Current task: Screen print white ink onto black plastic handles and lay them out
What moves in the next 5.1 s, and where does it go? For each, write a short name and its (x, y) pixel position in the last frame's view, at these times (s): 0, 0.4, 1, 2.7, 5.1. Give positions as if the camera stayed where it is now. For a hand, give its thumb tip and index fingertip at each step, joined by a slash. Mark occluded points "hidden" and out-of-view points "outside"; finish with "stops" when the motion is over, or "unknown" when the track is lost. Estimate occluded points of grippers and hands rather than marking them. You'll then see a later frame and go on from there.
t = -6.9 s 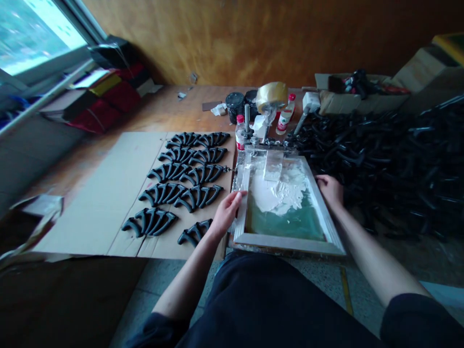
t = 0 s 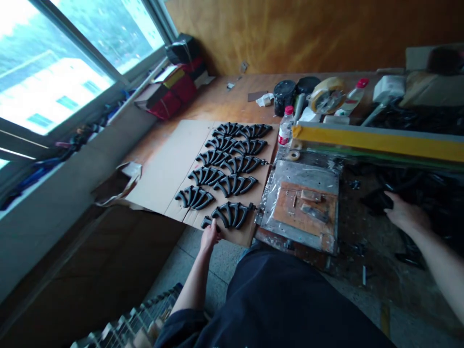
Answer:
large cardboard sheet: (202, 177) (202, 177) (202, 177) (127, 173) (120, 150)
black plastic handle: (209, 221) (212, 215) (218, 215) (218, 215) hidden
black plastic handle: (384, 201) (363, 197) (312, 203) (330, 206) (330, 206)
left hand: (216, 217)/(221, 229) (219, 216)/(219, 223) (196, 213)/(199, 225) (99, 199)/(97, 202) (81, 202)/(91, 205)
right hand: (382, 204)/(387, 199) (343, 198)/(362, 189) (296, 203)/(300, 193) unknown

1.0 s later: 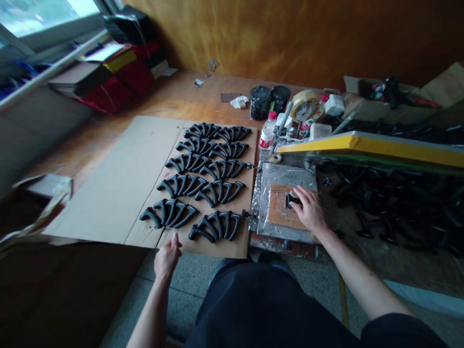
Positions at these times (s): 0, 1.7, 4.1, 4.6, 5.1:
large cardboard sheet: (160, 187) (82, 195) (83, 161) (144, 179) hidden
black plastic handle: (293, 201) (308, 202) stops
left hand: (178, 233)/(183, 247) outside outside (138, 225)/(138, 230) unknown

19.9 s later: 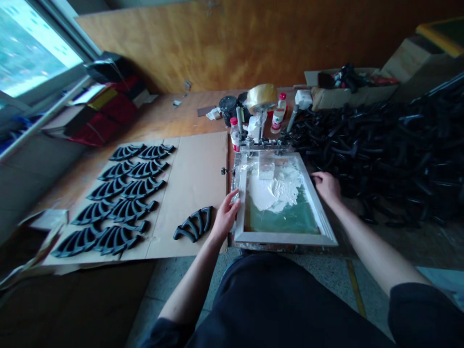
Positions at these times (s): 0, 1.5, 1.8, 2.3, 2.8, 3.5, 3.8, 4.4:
aluminium screen printing frame: (280, 197) (305, 165) (309, 139) (309, 139) (309, 139) (321, 144) (278, 199) (274, 198)
small ink squeegee: (266, 166) (266, 166) (266, 166) (266, 166) (266, 166) (266, 166) (266, 166) (275, 206)
black plastic handle: hidden (268, 198) (267, 197) (211, 214) (197, 223) (175, 237) stops
left hand: (240, 198)/(239, 191) (224, 157)/(238, 157) (235, 167)/(246, 167) (214, 218)/(217, 221) unknown
right hand: (303, 173)/(301, 167) (301, 164)/(299, 169) (274, 199)/(276, 198) (308, 179)/(299, 176) (300, 186)/(296, 180) (266, 211)/(261, 206) (303, 168)/(301, 160) (277, 205)/(271, 208)

